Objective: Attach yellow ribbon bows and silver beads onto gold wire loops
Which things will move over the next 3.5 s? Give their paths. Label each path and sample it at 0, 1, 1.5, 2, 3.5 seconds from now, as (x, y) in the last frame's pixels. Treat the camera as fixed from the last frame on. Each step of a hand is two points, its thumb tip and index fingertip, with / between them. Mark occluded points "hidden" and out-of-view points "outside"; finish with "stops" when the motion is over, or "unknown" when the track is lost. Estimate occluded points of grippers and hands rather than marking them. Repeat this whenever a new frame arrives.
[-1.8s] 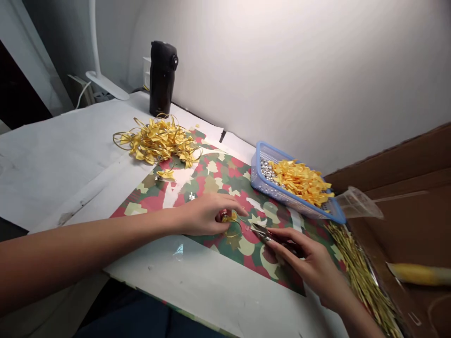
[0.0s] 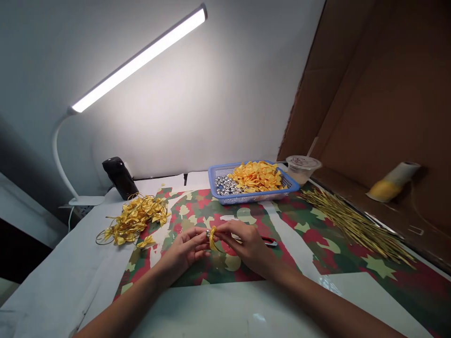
left hand: (211, 236)/(211, 235) (209, 235)/(201, 235) (211, 234)/(204, 232) (214, 237)/(203, 233) (214, 238)/(190, 240)

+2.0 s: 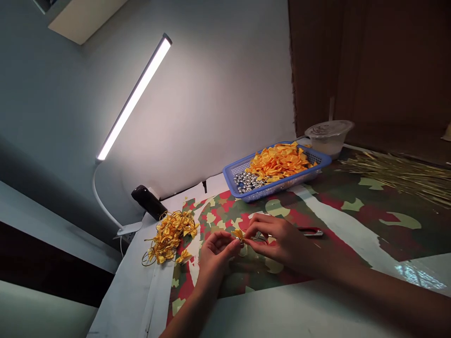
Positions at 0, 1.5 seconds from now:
left hand: (242, 240)/(232, 238) (242, 241)/(220, 248)

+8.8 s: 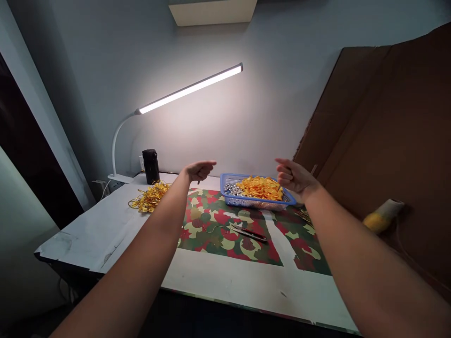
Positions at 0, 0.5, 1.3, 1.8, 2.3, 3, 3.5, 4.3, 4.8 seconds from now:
left hand: (210, 158)/(209, 157) (224, 154)/(221, 153) (196, 197)/(192, 201) (203, 203)/(199, 207) (202, 220)/(207, 223) (211, 233)/(209, 236) (212, 221)/(212, 227) stops
right hand: (268, 162)/(266, 163) (258, 153)/(259, 152) (205, 219)/(210, 220) (204, 228)/(213, 226) (202, 219)/(206, 225) (214, 222)/(214, 227) (218, 222)/(216, 224) (218, 224)/(212, 221) (215, 221)/(212, 222)

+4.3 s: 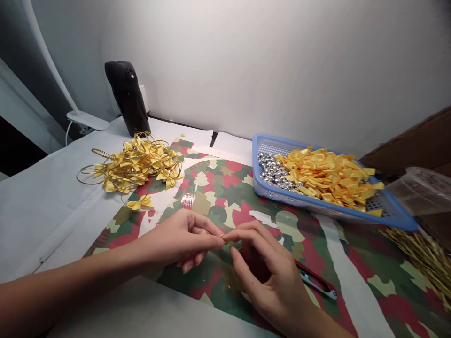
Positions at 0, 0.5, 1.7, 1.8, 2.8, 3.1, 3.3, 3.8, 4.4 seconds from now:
thin gold wire strand: (225, 240) (226, 244) (226, 246) (225, 247) (227, 249) (227, 249) (229, 244) (230, 245) (232, 251)
left hand: (226, 242)/(225, 248) (227, 242)/(223, 254) (211, 245)/(231, 254) (214, 247)/(230, 255) (221, 252)/(229, 261) (221, 253)/(230, 259) (222, 243)/(232, 254) (230, 241)/(226, 254) (228, 250)/(230, 264)
right hand: (235, 249)/(223, 243) (231, 244)/(222, 243) (233, 244)/(223, 248) (233, 245)/(223, 249) (232, 247)/(224, 255) (232, 247)/(226, 256) (238, 241)/(230, 248) (240, 244)/(231, 250) (241, 249)/(236, 259)

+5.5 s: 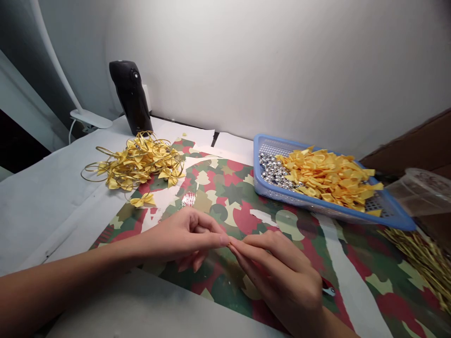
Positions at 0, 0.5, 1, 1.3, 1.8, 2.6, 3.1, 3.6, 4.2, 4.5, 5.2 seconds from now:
thin gold wire strand: (230, 242) (229, 235) (232, 226) (233, 226) (228, 239) (231, 243) (229, 242) (230, 244) stops
left hand: (233, 238)/(226, 253) (231, 230)/(221, 246) (224, 217)/(219, 233) (224, 216)/(219, 231) (231, 231)/(222, 247) (231, 244)/(225, 244) (227, 235)/(222, 239) (228, 251)/(224, 246) (224, 247)/(222, 247) (225, 245)/(222, 245) (224, 251)/(223, 247)
right hand: (245, 248)/(229, 249) (233, 245)/(229, 228) (245, 234)/(236, 230) (247, 235)/(240, 232) (236, 242)/(228, 244) (236, 245)/(230, 248) (238, 243)/(231, 247) (236, 244)/(230, 247) (237, 245)/(229, 249) (236, 246)/(229, 250) (235, 251)/(227, 250)

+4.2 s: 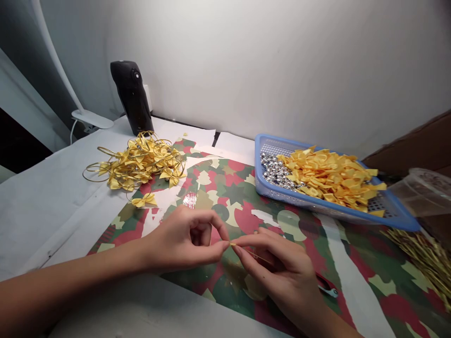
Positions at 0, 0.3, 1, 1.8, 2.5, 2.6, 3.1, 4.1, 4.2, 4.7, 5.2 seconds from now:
thin gold wire strand: (232, 244) (232, 245) (231, 246) (233, 249) (233, 254) (233, 254) (232, 252) stops
left hand: (226, 247)/(224, 247) (227, 245)/(224, 246) (226, 251)/(225, 247) (223, 251)/(225, 244) (224, 258)/(227, 253) (223, 256)/(225, 253) (221, 252)/(226, 255) (218, 248)/(227, 253) (217, 249)/(227, 251) (219, 250)/(226, 255) (218, 251)/(225, 257)
right hand: (238, 246)/(230, 249) (238, 247)/(231, 250) (237, 251)/(229, 251) (239, 250)/(231, 253) (240, 252)/(230, 255) (241, 252)/(231, 254) (240, 254)/(226, 254) (240, 251)/(231, 255) (241, 251)/(232, 255) (239, 253)/(231, 258) (240, 254)/(232, 259)

